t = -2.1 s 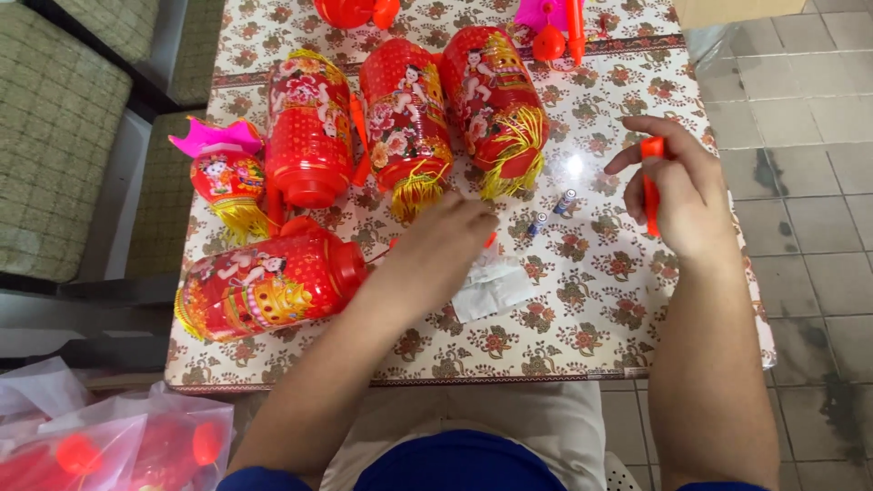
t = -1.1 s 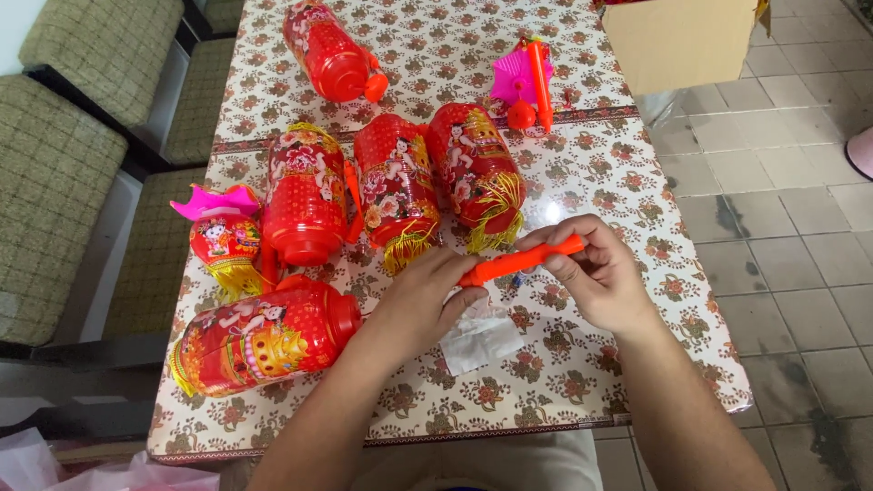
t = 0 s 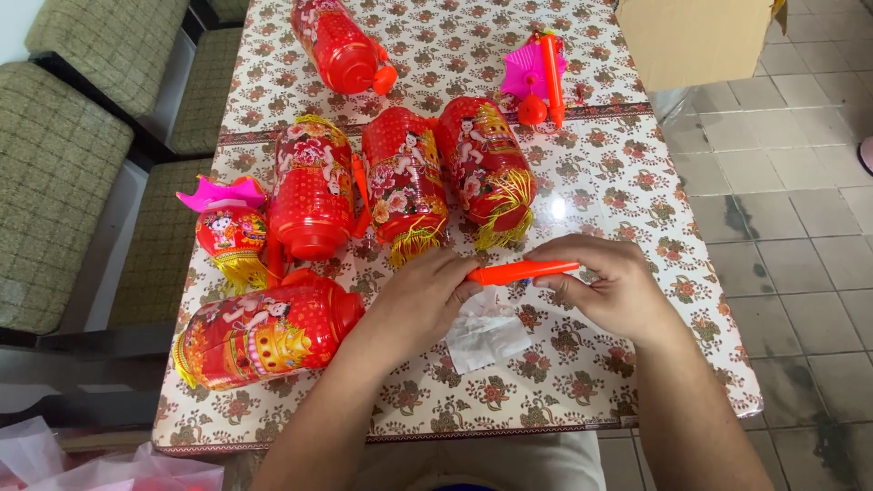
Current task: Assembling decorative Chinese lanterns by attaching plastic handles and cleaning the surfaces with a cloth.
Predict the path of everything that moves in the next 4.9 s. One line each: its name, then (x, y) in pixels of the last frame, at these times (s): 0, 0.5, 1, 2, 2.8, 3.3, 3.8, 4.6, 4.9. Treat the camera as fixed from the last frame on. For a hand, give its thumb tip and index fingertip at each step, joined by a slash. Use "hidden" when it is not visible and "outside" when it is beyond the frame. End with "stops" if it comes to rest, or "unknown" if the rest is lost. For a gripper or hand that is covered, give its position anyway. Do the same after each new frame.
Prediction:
orange plastic lantern handle: (524, 271) (517, 270) (520, 274) (517, 272) (509, 287) (464, 284) (443, 288) (447, 289) (475, 278)
white wiping cloth: (487, 337) (487, 337) (487, 337) (487, 337) (487, 337) (487, 337) (487, 337) (498, 311) (476, 284)
left hand: (476, 285)/(480, 271) (481, 287)/(479, 270) (485, 293)/(483, 271) (485, 289)/(486, 262) (469, 299)/(475, 279) (436, 313)/(428, 293) (431, 319)/(414, 290) (435, 327)/(422, 311) (446, 336)/(442, 327)
right hand: (541, 279)/(531, 264) (534, 276)/(530, 268) (541, 277)/(538, 267) (545, 264)/(539, 258) (529, 306)/(522, 282) (510, 318)/(516, 313) (496, 326)/(518, 306) (518, 294)/(513, 292) (463, 300)/(481, 306)

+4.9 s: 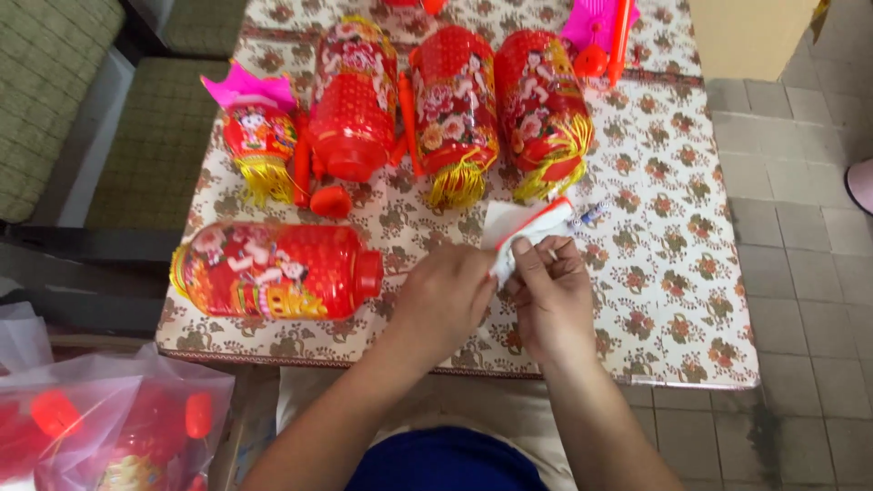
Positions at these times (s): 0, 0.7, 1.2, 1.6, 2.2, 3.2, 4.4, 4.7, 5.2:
orange plastic lantern handle: (535, 221) (521, 263) (538, 240) (530, 241) (533, 246) (533, 304) (530, 297) (612, 301) (612, 301)
large red lantern with yellow tassel: (276, 271) (276, 271) (276, 271) (276, 271) (276, 271) (276, 271) (276, 271) (319, 270) (344, 291)
white wiping cloth: (525, 229) (567, 232) (530, 247) (519, 253) (527, 247) (560, 320) (537, 296) (574, 265) (355, 281)
left hand: (492, 276)/(490, 266) (504, 299)/(488, 286) (507, 287)/(498, 264) (489, 288)/(482, 278) (477, 299)/(480, 275) (479, 296)/(496, 275) (408, 317)/(396, 284) (296, 335)/(265, 220) (332, 341)/(315, 258)
right hand: (521, 240)/(534, 250) (574, 240)/(565, 221) (535, 260)/(517, 250) (518, 265)/(509, 246) (548, 251)/(543, 220) (548, 306)/(568, 332) (558, 304)/(516, 281) (568, 269)/(549, 246) (332, 344)/(347, 248)

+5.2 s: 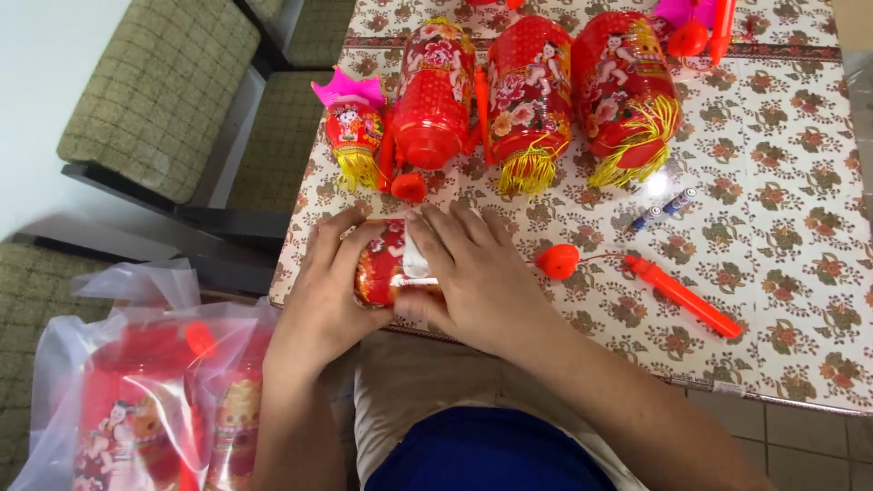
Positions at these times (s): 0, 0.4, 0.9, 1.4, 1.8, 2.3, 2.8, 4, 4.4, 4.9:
large red lantern with yellow tassel: (409, 262) (422, 249) (431, 246) (445, 257) (445, 260) (451, 236) (445, 213) (452, 228) (460, 222) (471, 196)
white wiping cloth: (419, 252) (473, 238) (437, 235) (457, 203) (486, 222) (476, 218) (510, 237) (459, 205) (510, 164) (538, 176)
left hand: (397, 304)/(385, 228) (426, 292)/(416, 217) (455, 284)/(399, 205) (423, 281)/(409, 215) (401, 268)/(428, 209) (447, 247)/(408, 198) (405, 223)/(411, 181) (468, 259)/(456, 222) (446, 261)/(435, 196) (481, 277)/(412, 189)
right hand: (394, 302)/(411, 220) (442, 320)/(466, 195) (416, 287)/(391, 200) (470, 211)/(449, 161) (491, 255)/(487, 192) (480, 239)/(480, 164) (462, 303)/(504, 190) (446, 255)/(453, 169) (454, 273)/(493, 129) (486, 254)/(498, 147)

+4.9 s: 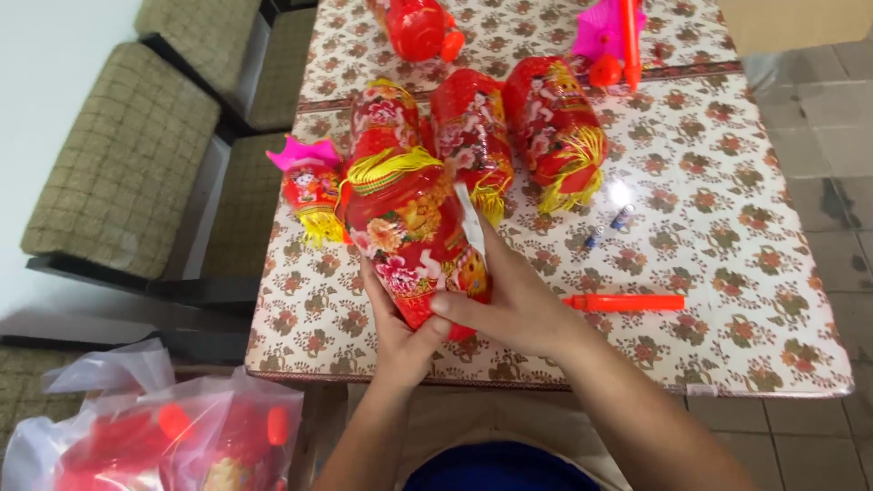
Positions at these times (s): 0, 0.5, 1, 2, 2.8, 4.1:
large red lantern with yellow tassel: (416, 245) (371, 241) (388, 269) (403, 286) (379, 303) (415, 302)
white wiping cloth: (471, 221) (453, 277) (472, 252) (443, 259) (420, 292) (369, 285)
left hand: (440, 319)/(368, 243) (412, 304)/(379, 251) (438, 341)/(430, 276) (453, 342)/(434, 288) (373, 387)/(319, 245) (402, 379)/(343, 314)
right hand: (429, 301)/(435, 197) (427, 326)/(473, 233) (442, 304)/(460, 224) (416, 360)/(417, 213) (416, 367)/(384, 224) (354, 361)/(344, 300)

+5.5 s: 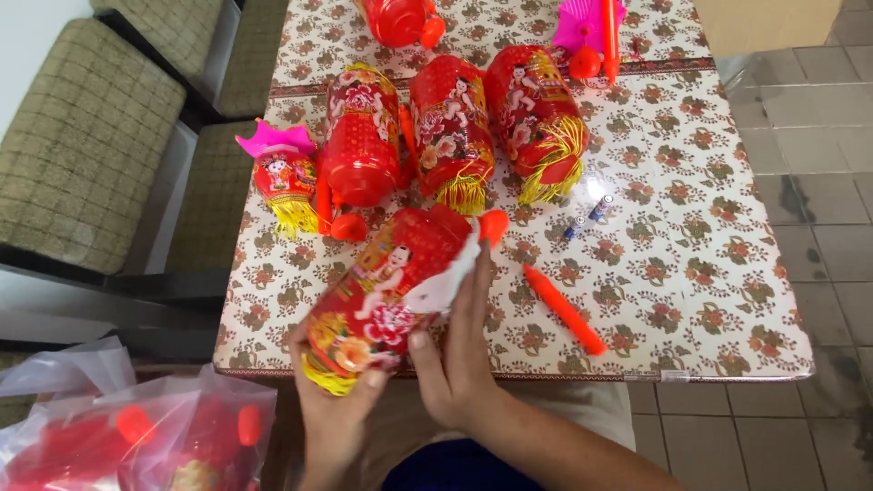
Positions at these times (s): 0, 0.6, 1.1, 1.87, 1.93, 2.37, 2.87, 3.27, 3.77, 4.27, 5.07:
orange plastic lantern handle: (565, 311) (565, 311) (565, 311) (565, 311) (565, 311) (565, 311) (565, 311) (565, 311) (565, 311) (495, 300) (422, 288)
large red lantern with yellow tassel: (391, 293) (426, 315) (421, 309) (371, 278) (366, 283) (379, 289) (377, 278) (393, 288) (524, 288) (532, 287) (396, 207)
white wiping cloth: (447, 280) (472, 245) (447, 256) (514, 263) (502, 257) (510, 240) stops
left hand: (383, 374)/(323, 315) (378, 351)/(349, 284) (400, 283)/(351, 213) (308, 303)/(260, 263) (307, 309)/(261, 267) (316, 310)/(290, 274) (314, 287)/(297, 257) (313, 309)/(304, 273) (345, 318)/(331, 290) (465, 365)/(440, 250) (396, 293)/(326, 217)
right hand: (414, 333)/(474, 257) (409, 349)/(429, 282) (418, 354)/(423, 282) (520, 291)/(507, 274) (514, 294)/(507, 256) (530, 344)/(494, 298) (321, 440)/(305, 446) (470, 342)/(499, 232) (562, 351)/(570, 250) (578, 346)/(574, 267) (443, 325)/(422, 275)

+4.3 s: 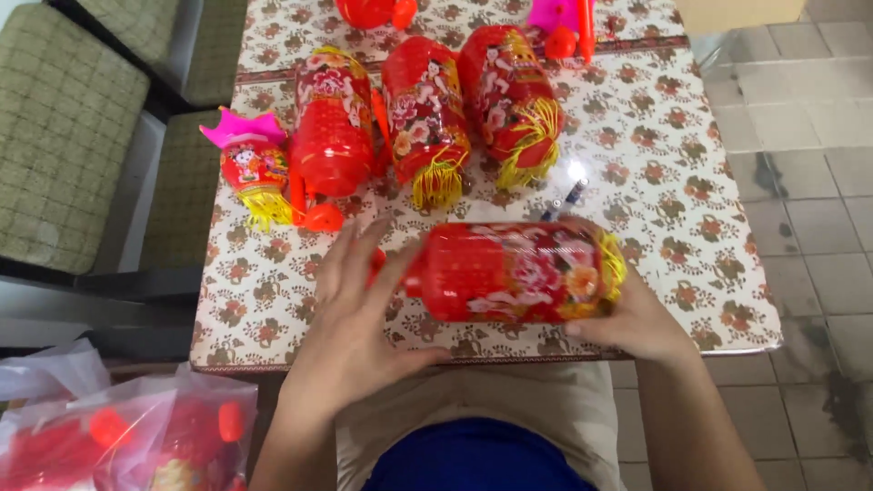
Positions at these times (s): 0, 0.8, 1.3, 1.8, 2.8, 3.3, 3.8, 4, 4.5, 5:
orange plastic lantern handle: (446, 280) (400, 278) (554, 259) (798, 88) (677, 122) hidden hidden hidden hidden hidden
large red lantern with yellow tassel: (511, 273) (369, 197) (433, 162) (713, 58) (618, 97) (619, 103) (611, 103) stops
small lantern with pink top and orange handle: (559, 16) (559, 16) (559, 16) (559, 16) (559, 16) (559, 16) (559, 16) (559, 16) outside outside
left hand: (446, 355)/(415, 240) (371, 286)/(295, 210) (394, 241)/(402, 198) (722, 56)/(622, 104) (670, 121)/(615, 77) (643, 143)/(603, 101) (551, 236)/(561, 220) (552, 237)/(557, 219) (549, 226)/(563, 202) (548, 228)/(561, 204)
right hand: (558, 331)/(552, 252) (425, 314)/(401, 265) (562, 277)/(563, 251) (826, 43)/(768, 88) (656, 89)/(646, 84) (660, 85)/(651, 75) (642, 38)/(649, 26) outside outside outside

